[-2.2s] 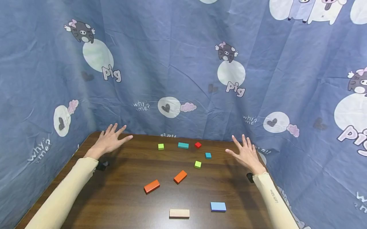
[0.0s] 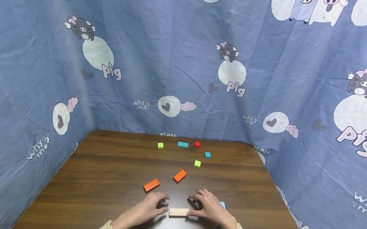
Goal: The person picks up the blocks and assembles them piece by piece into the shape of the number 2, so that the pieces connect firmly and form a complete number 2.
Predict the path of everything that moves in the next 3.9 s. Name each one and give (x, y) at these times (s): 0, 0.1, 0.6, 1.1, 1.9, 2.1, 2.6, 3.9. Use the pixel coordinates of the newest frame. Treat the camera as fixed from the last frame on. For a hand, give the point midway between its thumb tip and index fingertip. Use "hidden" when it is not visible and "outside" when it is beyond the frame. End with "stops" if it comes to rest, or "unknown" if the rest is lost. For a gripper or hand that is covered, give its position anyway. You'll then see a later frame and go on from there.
natural wooden rectangular block: (179, 212) (179, 212) (179, 212) (179, 211) (177, 206) (176, 205) stops
left hand: (164, 203) (166, 206) (169, 212) (169, 212) (166, 206) stops

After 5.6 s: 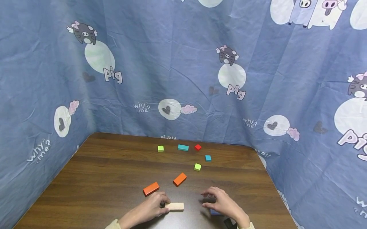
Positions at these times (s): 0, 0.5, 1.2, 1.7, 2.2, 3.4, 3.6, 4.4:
light blue rectangular block: (217, 211) (217, 211) (217, 211) (218, 210) (218, 209) (214, 208) (212, 207) (208, 205)
right hand: (197, 198) (207, 200) (214, 206) (213, 208) (212, 209) (209, 207) (207, 207) (203, 205)

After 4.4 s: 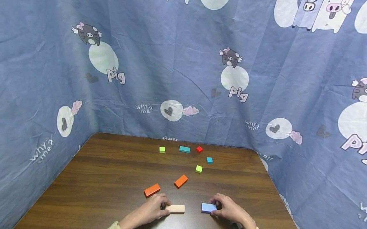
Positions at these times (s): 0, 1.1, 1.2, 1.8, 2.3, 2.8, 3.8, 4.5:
light blue rectangular block: (209, 208) (201, 207) (200, 207) (196, 206) (193, 207) stops
right hand: (204, 207) (196, 206) (196, 206) (192, 205) (189, 205) (187, 205) (187, 206) (181, 205)

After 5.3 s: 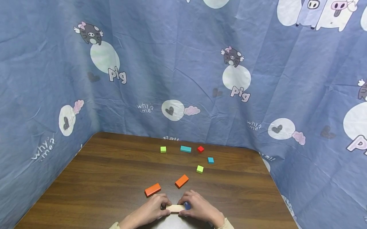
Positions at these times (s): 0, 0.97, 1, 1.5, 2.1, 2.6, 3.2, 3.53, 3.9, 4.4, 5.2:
left hand: (167, 209) (167, 209) (167, 209) (168, 208) (168, 208) (162, 190) (150, 179) (149, 183) (148, 187) stops

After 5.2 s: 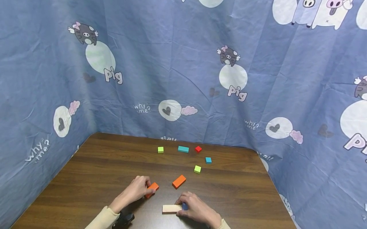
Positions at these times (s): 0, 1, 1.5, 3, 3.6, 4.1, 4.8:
orange rectangular block: (151, 190) (155, 190) (158, 190) (165, 194) (166, 195) stops
left hand: (147, 188) (151, 187) (154, 188) (161, 192) stops

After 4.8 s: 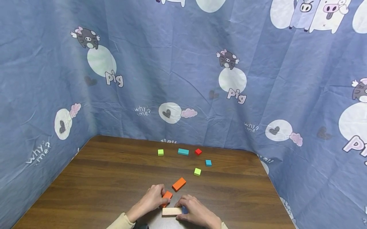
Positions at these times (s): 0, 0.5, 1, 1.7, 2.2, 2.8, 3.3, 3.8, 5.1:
right hand: (171, 212) (172, 205) (182, 188) (181, 179) (177, 179) (177, 180) (178, 180) (177, 179) (173, 181)

